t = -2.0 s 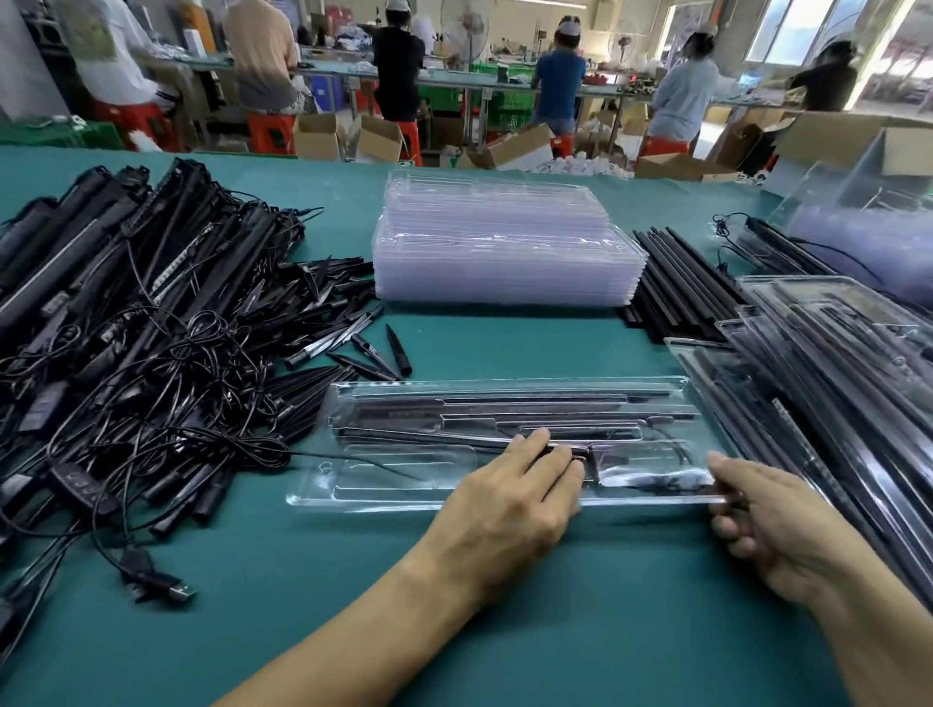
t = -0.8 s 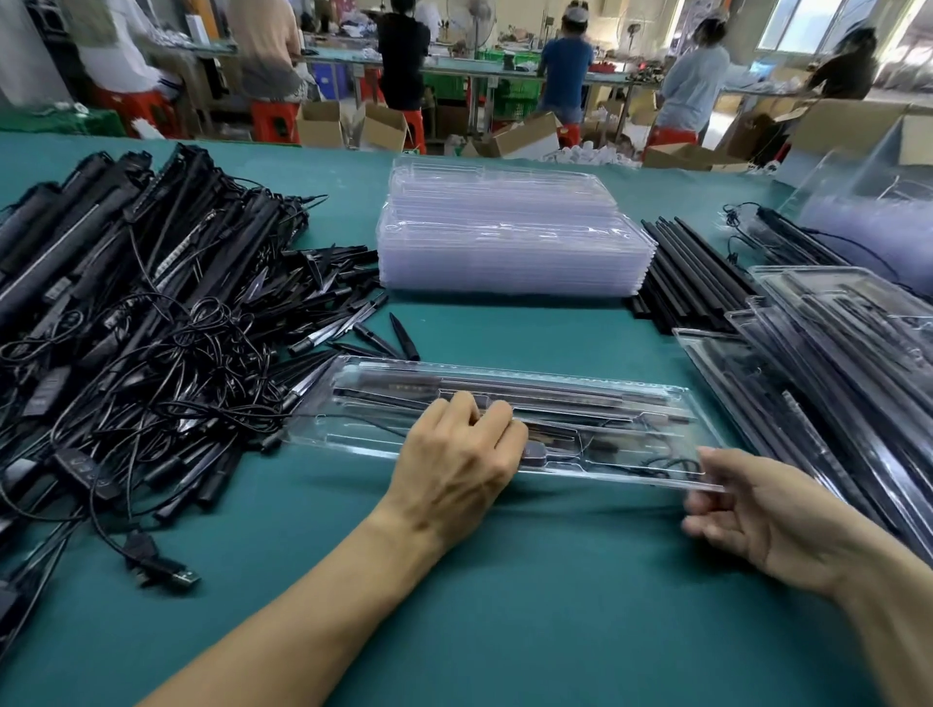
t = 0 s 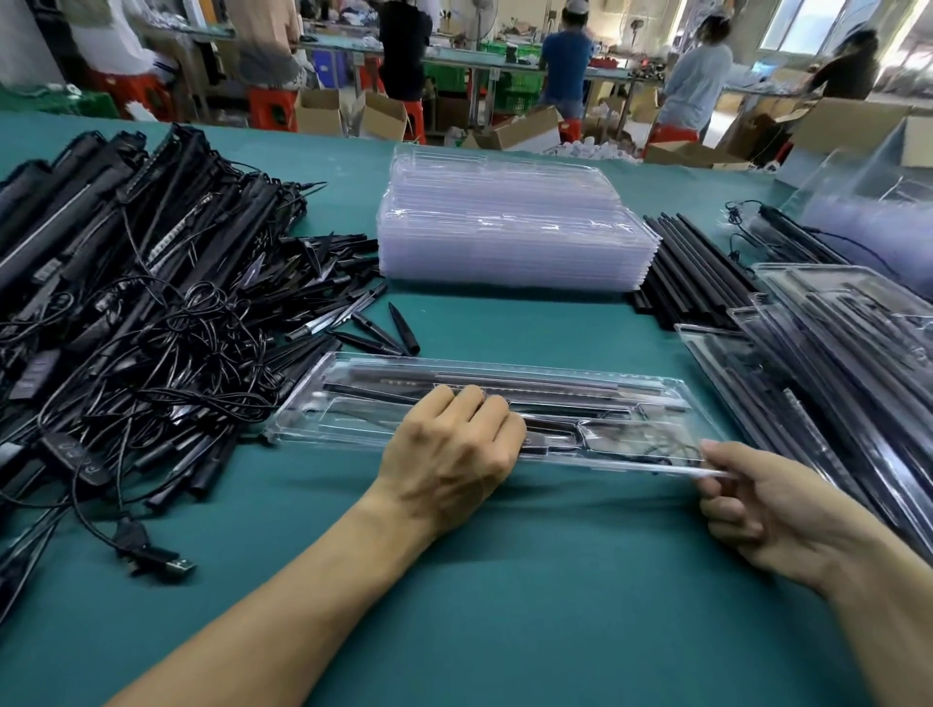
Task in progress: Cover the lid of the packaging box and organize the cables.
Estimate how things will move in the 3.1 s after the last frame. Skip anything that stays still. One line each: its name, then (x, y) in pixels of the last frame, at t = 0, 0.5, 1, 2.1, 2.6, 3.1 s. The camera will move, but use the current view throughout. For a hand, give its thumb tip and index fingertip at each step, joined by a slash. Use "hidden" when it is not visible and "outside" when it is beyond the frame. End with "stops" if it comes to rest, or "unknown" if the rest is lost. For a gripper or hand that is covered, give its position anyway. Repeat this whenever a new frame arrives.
clear plastic package with black parts and USB cable: (499, 413) (500, 410) (503, 414) (570, 396) (631, 395) (548, 408)
left hand: (479, 414)/(486, 441) (529, 410)/(525, 412) (517, 413)/(516, 432) (513, 419)/(508, 423) (461, 329)/(464, 361) (437, 355)/(444, 368)
right hand: (691, 447)/(714, 466) (652, 433)/(582, 469) (530, 428)/(535, 429) (537, 412)/(545, 412) (575, 380)/(554, 376) (570, 483)/(538, 475)

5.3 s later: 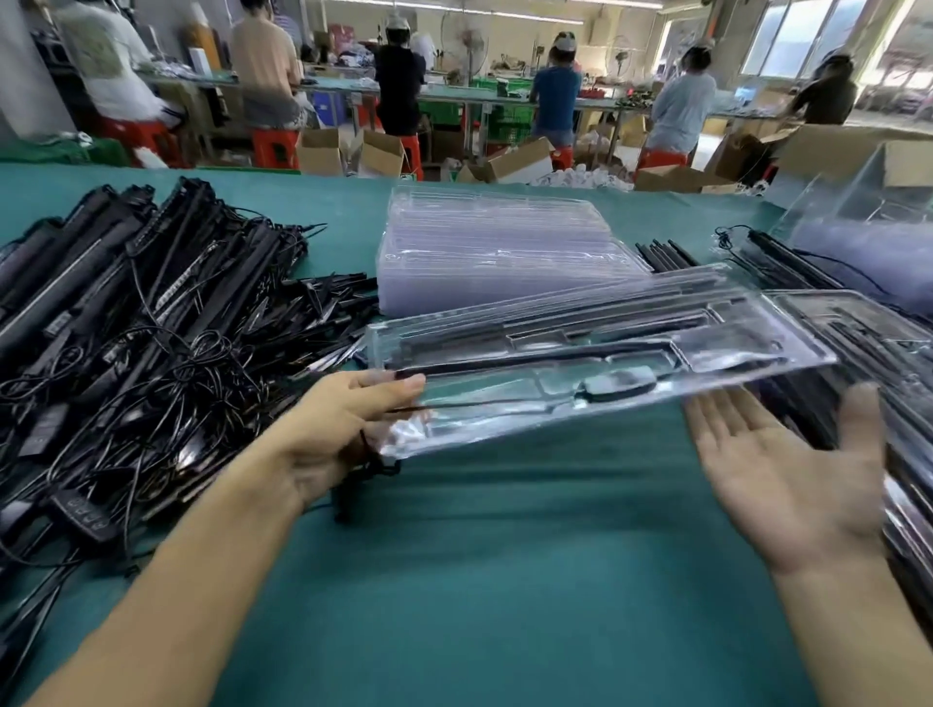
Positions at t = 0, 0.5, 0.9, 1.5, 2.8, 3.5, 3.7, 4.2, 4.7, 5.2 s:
clear plastic package with black parts and USB cable: hidden (573, 333) (691, 267) (659, 330) outside outside stops
clear plastic package with black parts: (788, 475) (788, 475) (788, 475) (788, 475) (788, 475) (788, 475) (788, 475) (788, 475) (779, 477) (770, 429)

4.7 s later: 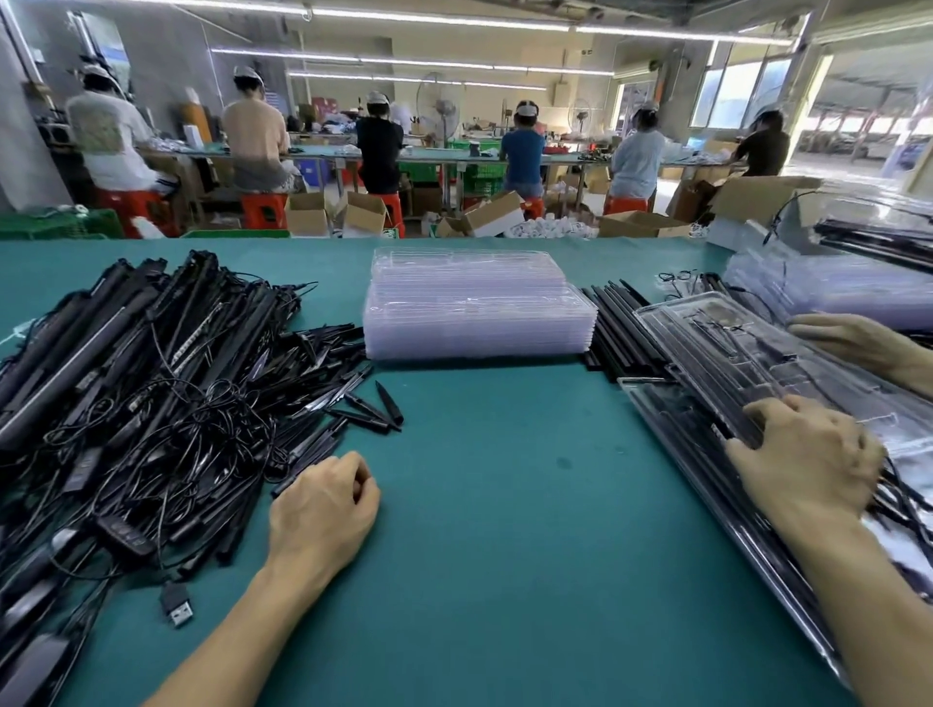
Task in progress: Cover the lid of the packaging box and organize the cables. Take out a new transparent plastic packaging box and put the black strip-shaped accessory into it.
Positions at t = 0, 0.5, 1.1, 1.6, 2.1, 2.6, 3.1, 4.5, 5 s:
clear plastic package with black parts: (722, 481) (699, 436) (691, 447) (705, 453) (698, 453) (678, 490) stops
clear plastic clamshell box: hidden hidden hidden hidden hidden hidden (477, 309) (474, 249) (464, 416)
left hand: (370, 474)/(359, 486) (368, 476)/(359, 488) (369, 475)/(358, 486) (370, 474)/(358, 485) (371, 475)/(360, 486) (385, 465)/(372, 476) (414, 424)/(411, 431) (424, 428)/(414, 398) unknown
right hand: (732, 448)/(754, 423) (673, 488)/(679, 469) (643, 479)/(644, 460) (647, 527)/(662, 489) (636, 548)/(660, 504) (552, 467)/(563, 438) (458, 314)/(458, 282) (438, 258)/(442, 255) (447, 472)/(446, 488)

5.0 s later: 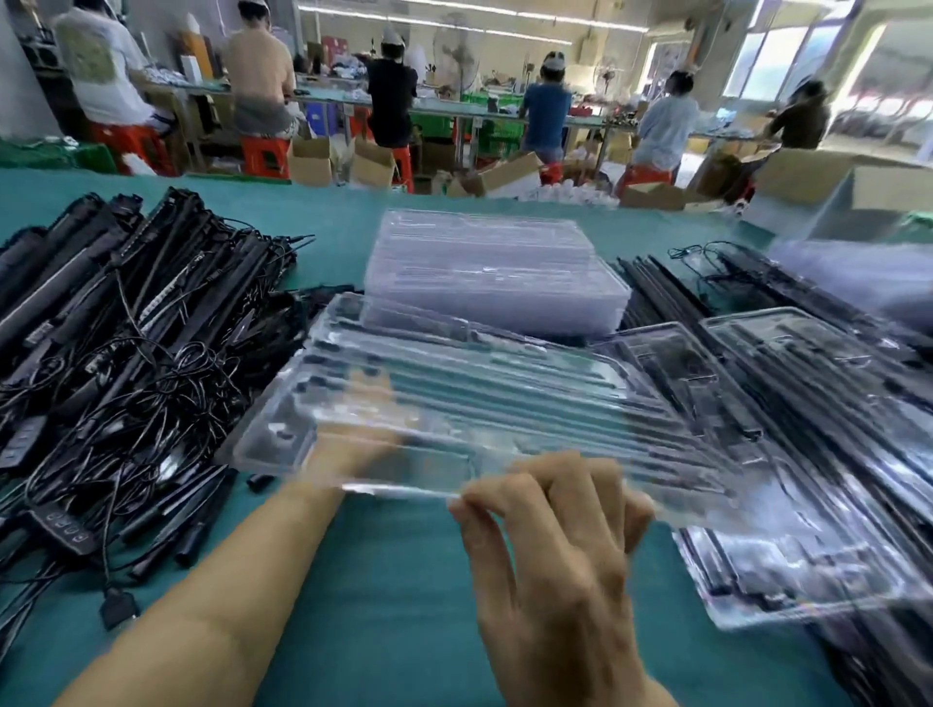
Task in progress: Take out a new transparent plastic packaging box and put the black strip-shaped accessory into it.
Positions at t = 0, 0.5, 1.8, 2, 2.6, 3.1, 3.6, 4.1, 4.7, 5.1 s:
clear plastic clamshell box: (488, 415) (460, 495) (467, 530) (461, 516) (467, 519) (472, 509) (450, 502) stops
long black rod: hidden hidden hidden hidden (636, 266) (470, 323) (489, 401) (445, 398) (476, 339) (435, 432)
right hand: (465, 487)/(464, 511) (426, 705)/(465, 694) (626, 343)/(661, 333) (621, 346)/(654, 332) (667, 338)/(686, 322) (585, 319)/(576, 305) (574, 450)/(576, 469) (563, 453)/(558, 472) (526, 440)/(522, 408) (588, 410)/(591, 405)

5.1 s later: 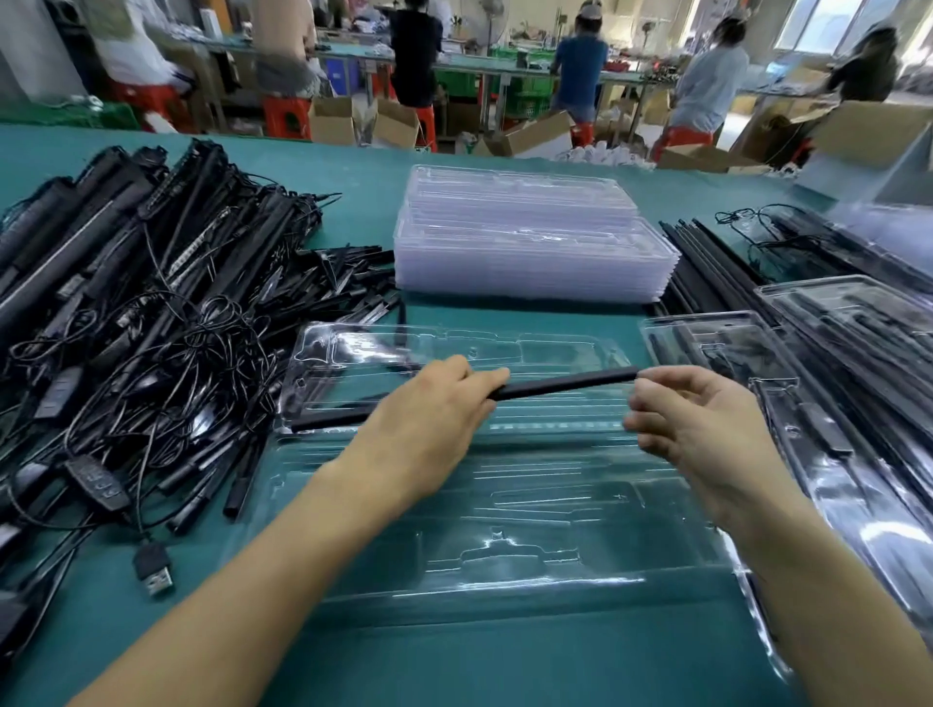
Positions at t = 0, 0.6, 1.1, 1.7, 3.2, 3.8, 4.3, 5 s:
long black rod: (474, 396) (484, 435) (480, 449) stops
short black pointed stake: hidden hidden hidden hidden (326, 268) (580, 465) (559, 505) (558, 503)
left hand: (492, 395)/(506, 363) (492, 429)/(500, 405) (480, 443)/(486, 437) (478, 440)/(500, 434) (368, 315)/(357, 300) (575, 467)/(556, 450) (527, 492)/(501, 491) (531, 497)/(515, 501)
right hand: (635, 379)/(639, 374) (607, 424)/(607, 422) (652, 447)/(634, 437) (634, 439)/(632, 441) (649, 457)/(634, 433) (601, 473)/(583, 452) (603, 503)/(601, 502) (595, 509)/(598, 494)

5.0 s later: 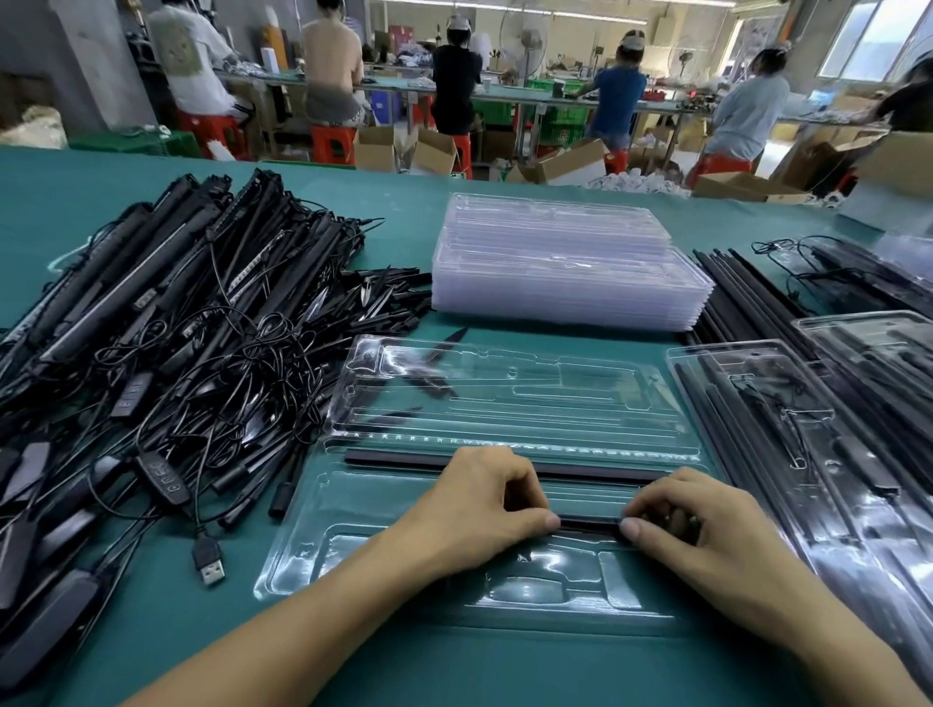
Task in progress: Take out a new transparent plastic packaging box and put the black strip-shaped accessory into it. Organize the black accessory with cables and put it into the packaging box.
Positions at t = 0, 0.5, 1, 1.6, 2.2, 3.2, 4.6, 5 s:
short black pointed stake: (586, 525) (576, 516) (569, 510) (518, 498) stops
black folding light bars with cable: hidden (321, 255) (332, 276) (344, 231) (426, 274) (510, 264) (472, 279) (285, 215)
left hand: (558, 519)/(542, 521) (309, 299)/(295, 274) (319, 292)/(304, 306) (348, 252)/(362, 268) (459, 391)/(449, 398) (381, 338)/(336, 362) (426, 328)/(392, 318) (273, 269)/(244, 243)
right hand: (622, 534)/(625, 519) (628, 524)/(631, 523) (623, 523)/(617, 510) (592, 466)/(588, 442) (461, 283)/(458, 292) (565, 229)/(560, 234) (498, 222)/(475, 237) (419, 312)/(401, 306)

